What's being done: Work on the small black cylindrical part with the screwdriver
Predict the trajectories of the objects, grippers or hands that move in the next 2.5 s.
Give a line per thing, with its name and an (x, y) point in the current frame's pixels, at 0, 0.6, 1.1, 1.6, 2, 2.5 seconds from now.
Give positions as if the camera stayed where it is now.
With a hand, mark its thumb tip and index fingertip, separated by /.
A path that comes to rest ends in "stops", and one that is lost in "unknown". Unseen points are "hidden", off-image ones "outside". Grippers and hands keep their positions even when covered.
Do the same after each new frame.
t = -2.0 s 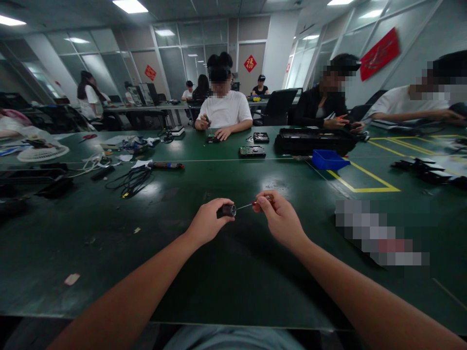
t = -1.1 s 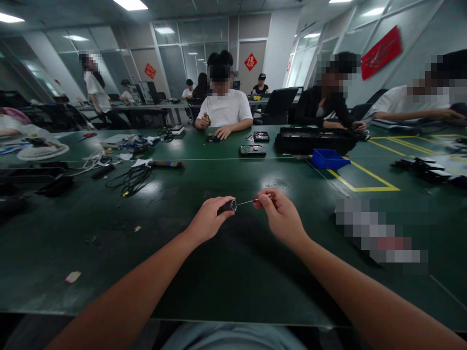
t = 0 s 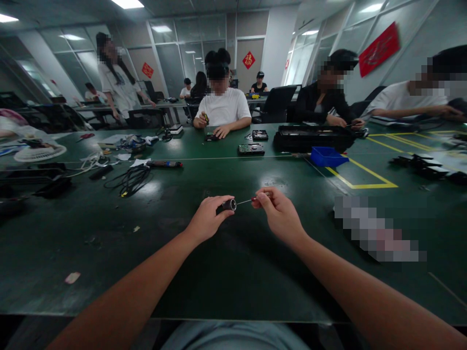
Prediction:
small red-handled screwdriver: (255, 199) (257, 199) (257, 200) (259, 198) (261, 195) (264, 193)
black cylindrical connector housing: (228, 204) (227, 207) (228, 208) (225, 201) (218, 200) hidden
small round connector insert: hidden (234, 206) (236, 208) (242, 213) stops
left hand: (232, 210)/(235, 198) (233, 213)/(235, 200) (233, 214)/(235, 202) (230, 208)/(230, 196) (231, 198)/(229, 200) (248, 218)/(244, 212)
right hand: (259, 193)/(256, 196) (262, 194)/(259, 196) (261, 194)/(258, 198) (262, 192)/(260, 195) (265, 190)/(262, 194) (269, 188)/(265, 191)

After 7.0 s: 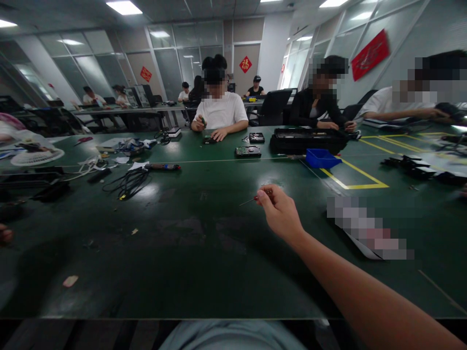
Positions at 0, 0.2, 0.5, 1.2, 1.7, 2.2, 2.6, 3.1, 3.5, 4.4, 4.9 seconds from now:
black cylindrical connector housing: hidden (45, 210) (137, 188) (232, 219) (228, 211) stops
right hand: (259, 192)/(257, 196) (259, 192)/(257, 196) (259, 192)/(257, 196) (259, 194)/(257, 198) (257, 196)/(254, 197) (252, 198)/(254, 201) (256, 196)/(251, 199) (259, 194)/(254, 192) (262, 188)/(259, 195) (258, 196)/(255, 197) (258, 196)/(254, 199)

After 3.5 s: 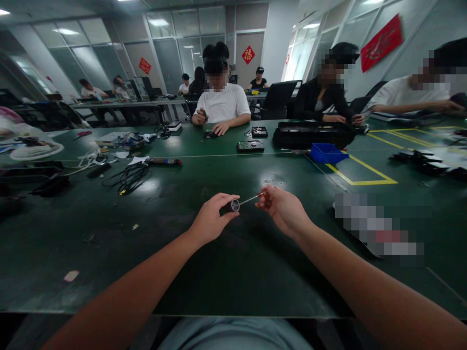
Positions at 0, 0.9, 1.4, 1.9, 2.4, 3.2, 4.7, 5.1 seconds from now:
black cylindrical connector housing: (231, 206) (231, 207) (229, 206) (229, 208) (227, 206) (228, 206) (229, 206) (221, 199)
left hand: (236, 213)/(241, 198) (236, 215)/(240, 198) (234, 213)/(238, 198) (234, 215)/(239, 200) (233, 212)/(237, 198) (235, 213)/(239, 198) (233, 212)/(238, 196) (230, 202)/(229, 194)
right hand: (265, 183)/(262, 190) (261, 192)/(257, 192) (260, 192)/(256, 195) (261, 191)/(255, 195) (261, 189)/(254, 199) (262, 185)/(260, 190) (260, 190)/(258, 194) (260, 190)/(258, 193)

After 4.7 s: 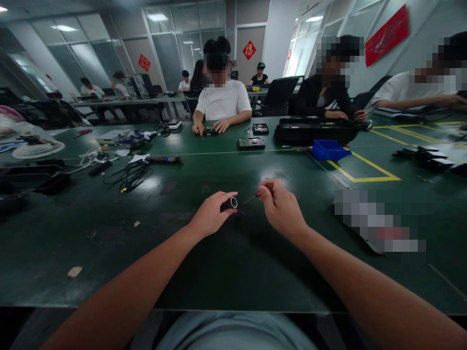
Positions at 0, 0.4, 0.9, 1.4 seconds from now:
black cylindrical connector housing: (230, 203) (222, 196) hidden hidden
left hand: (234, 210)/(239, 193) (231, 199)/(230, 191) (242, 222)/(243, 215) (241, 222)/(242, 214)

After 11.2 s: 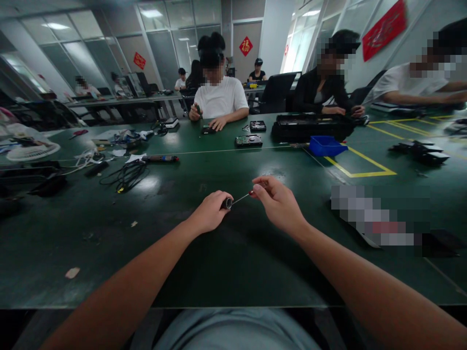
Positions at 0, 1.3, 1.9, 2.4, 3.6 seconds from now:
left hand: (228, 208)/(233, 203) (233, 205)/(237, 193) stops
right hand: (255, 186)/(252, 183) (246, 194)/(258, 201) (252, 187)/(259, 196) (250, 188)/(261, 201) (265, 176)/(260, 183)

